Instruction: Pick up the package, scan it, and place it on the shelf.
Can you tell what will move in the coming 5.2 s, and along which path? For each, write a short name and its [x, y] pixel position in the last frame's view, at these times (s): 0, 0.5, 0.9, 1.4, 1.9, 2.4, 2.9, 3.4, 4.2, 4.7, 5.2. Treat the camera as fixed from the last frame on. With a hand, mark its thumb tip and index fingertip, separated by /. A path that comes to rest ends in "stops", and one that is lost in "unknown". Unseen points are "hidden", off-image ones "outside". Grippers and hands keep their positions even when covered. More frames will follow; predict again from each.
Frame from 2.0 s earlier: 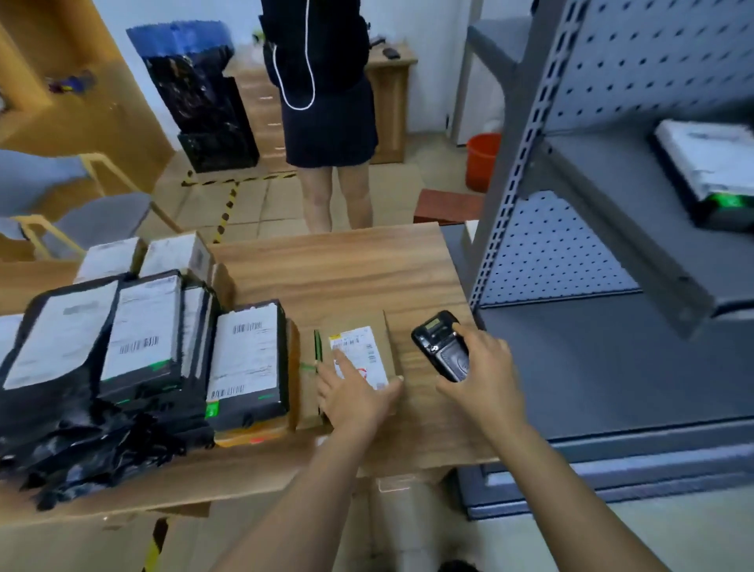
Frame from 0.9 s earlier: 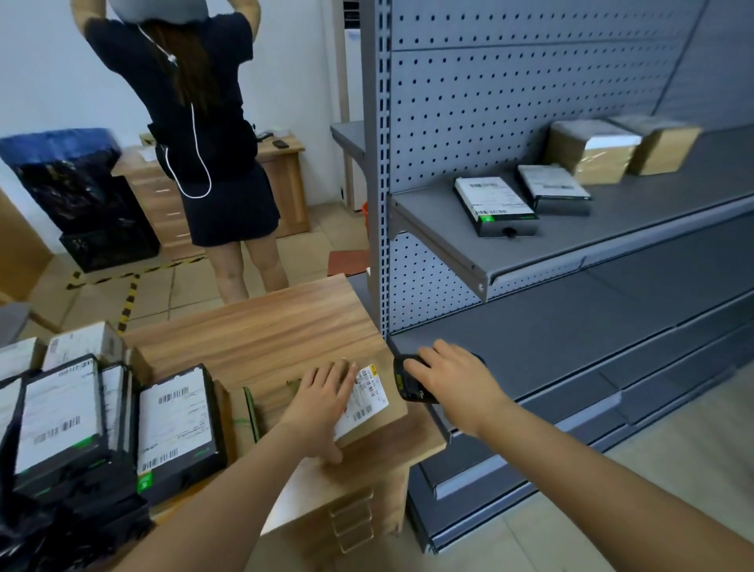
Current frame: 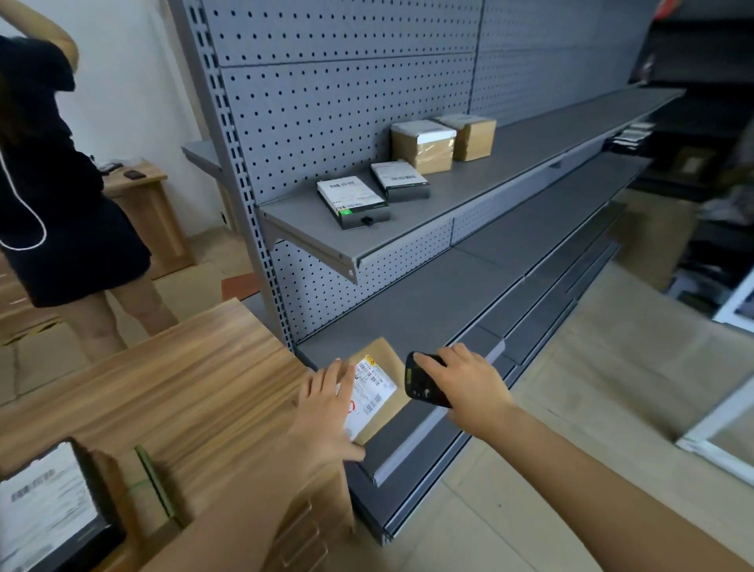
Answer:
black handheld barcode scanner: [428, 379] [591, 317] [665, 218] [620, 100] [552, 110] [543, 101] [557, 89] [515, 146] [208, 440] [86, 435] outside
brown cardboard box with red-stamped label: [371, 390] [521, 315] [597, 198] [571, 96] [522, 117] [514, 119] [506, 125] stops
left hand: [363, 447]/[352, 360] [549, 367]/[522, 297] [627, 245]/[591, 181] [600, 117]/[563, 74] [558, 105]/[512, 98] [548, 98]/[503, 98] [553, 106]/[512, 97] [521, 181]/[466, 174] [220, 548]/outside [22, 547]/outside outside
right hand: [451, 396]/[415, 346] [607, 349]/[601, 295] [666, 247]/[682, 195] [619, 126]/[635, 79] [552, 131]/[554, 101] [544, 120]/[546, 89] [558, 111]/[560, 73] [522, 179]/[510, 121] [245, 490]/[186, 394] [114, 474]/[78, 396] [2, 471]/outside

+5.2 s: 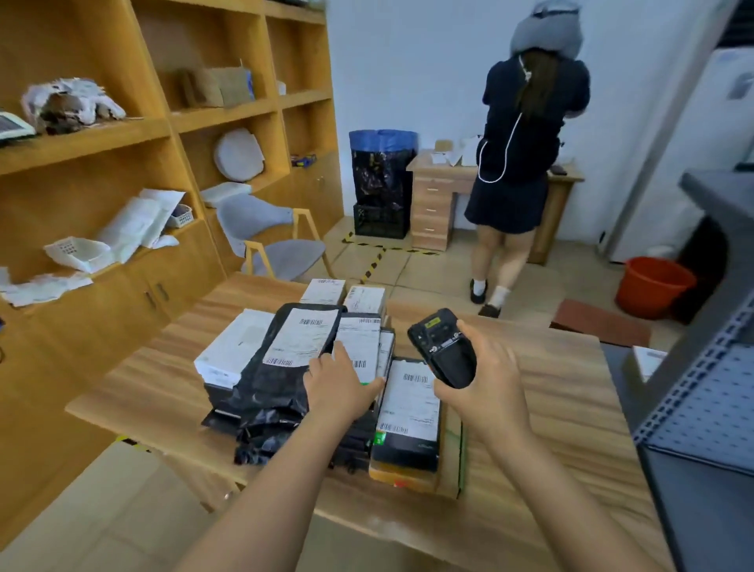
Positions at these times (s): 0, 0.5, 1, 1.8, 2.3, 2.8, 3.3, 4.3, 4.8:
black handheld barcode scanner: [443, 348] [443, 360] [495, 409] outside hidden hidden hidden hidden hidden
slim black package with white label: [357, 347] [382, 335] [408, 369] outside outside hidden hidden hidden outside
left hand: [383, 370]/[335, 337] [369, 380]/[358, 307] [390, 425]/[392, 342] outside outside unknown
right hand: [439, 384]/[457, 323] [466, 378]/[428, 314] [521, 438]/[490, 348] outside unknown

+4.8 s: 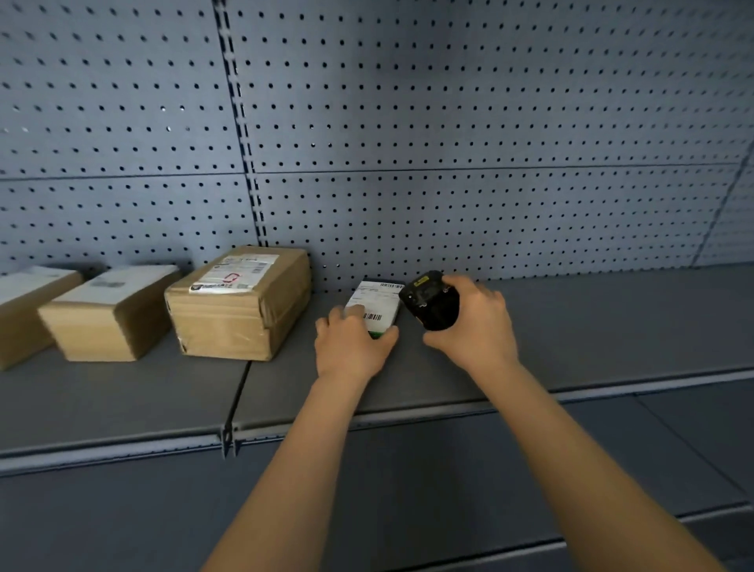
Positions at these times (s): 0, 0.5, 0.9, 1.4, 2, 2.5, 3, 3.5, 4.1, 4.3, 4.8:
black handheld barcode scanner: [430, 301] [387, 343] outside hidden hidden outside outside outside outside outside outside
left hand: [392, 322]/[357, 303] [338, 382]/[292, 347] outside unknown
right hand: [428, 336]/[445, 278] [387, 388]/[395, 308] outside/[82, 508] unknown

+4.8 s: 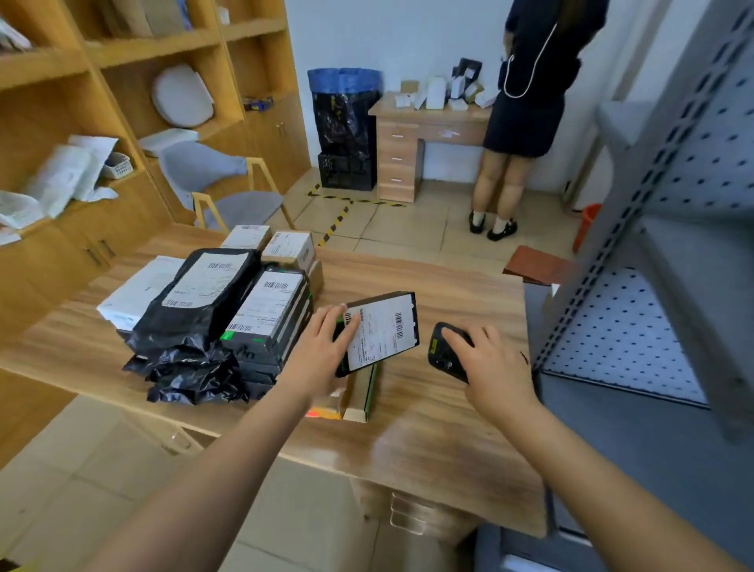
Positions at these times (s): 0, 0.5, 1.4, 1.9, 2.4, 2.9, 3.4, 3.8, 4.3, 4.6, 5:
black handheld barcode scanner: [449, 351] [479, 394] outside hidden hidden hidden hidden hidden hidden hidden hidden
thick black package with white label: [377, 331] [408, 346] outside hidden hidden hidden hidden outside outside stops
left hand: [344, 392]/[348, 320] [350, 395]/[378, 328] outside outside unknown
right hand: [471, 371]/[447, 319] [499, 419]/[482, 363] outside unknown

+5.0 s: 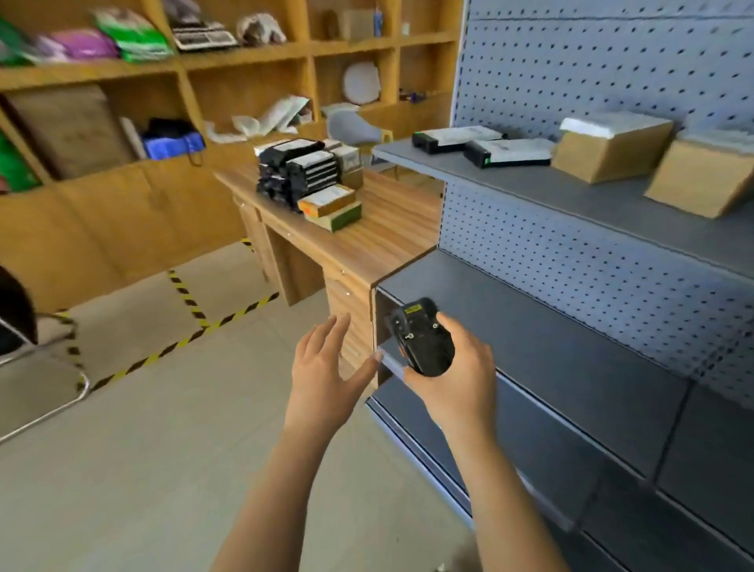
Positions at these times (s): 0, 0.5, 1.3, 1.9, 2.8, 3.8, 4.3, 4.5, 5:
black handheld barcode scanner: [422, 337] [318, 242] [297, 174] [333, 186] [344, 183] [314, 224] [325, 298] [339, 343] [489, 487]
orange box with white label: [326, 200] [326, 200] [326, 200] [326, 200] [331, 187] [323, 207] [349, 266] [367, 299] [525, 406]
left hand: [376, 354]/[345, 313] [291, 245]/[256, 225] [272, 173]/[262, 164] [312, 196]/[307, 186] [313, 201]/[320, 172] [297, 224]/[319, 193] [312, 287]/[346, 255] [324, 320]/[365, 286] [453, 422]/[520, 382]
right hand: [404, 369]/[436, 315] [310, 263]/[325, 225] [285, 182]/[306, 166] [323, 195]/[343, 181] [340, 195]/[351, 173] [301, 236]/[326, 219] [304, 311]/[337, 300] [315, 353]/[351, 350] [443, 484]/[521, 522]

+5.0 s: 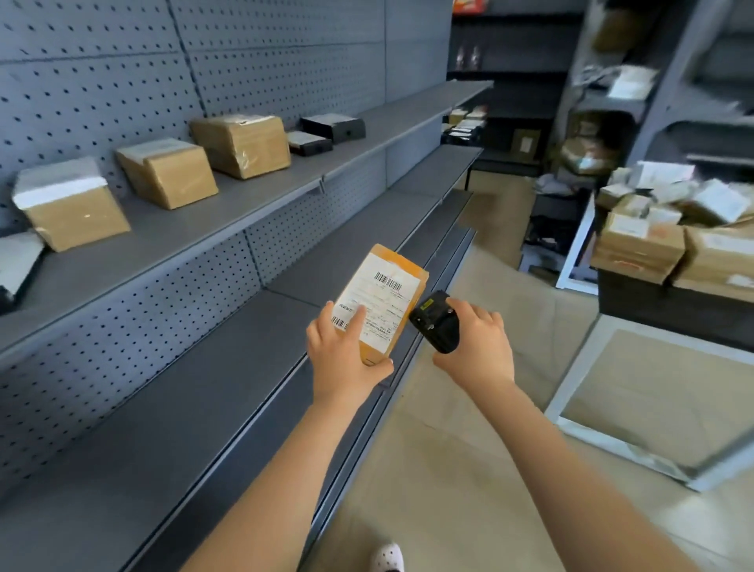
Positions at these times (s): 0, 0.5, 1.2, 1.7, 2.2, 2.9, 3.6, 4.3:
black handheld barcode scanner: [436, 321] [457, 198] [441, 105] [396, 100] [385, 102] [389, 110] [395, 249] outside
orange box with white label: [379, 302] [416, 181] [411, 96] [377, 94] [376, 102] [399, 96] hidden hidden
left hand: [391, 358]/[361, 305] [423, 218]/[402, 182] [426, 123]/[399, 98] [393, 112]/[365, 99] [382, 109]/[357, 111] [398, 132]/[384, 128] [437, 277]/[437, 285] outside
right hand: [440, 354]/[451, 299] [459, 220]/[469, 181] [445, 122]/[445, 93] [403, 116]/[397, 92] [394, 116]/[381, 92] [399, 126]/[380, 95] [417, 264]/[375, 237] outside

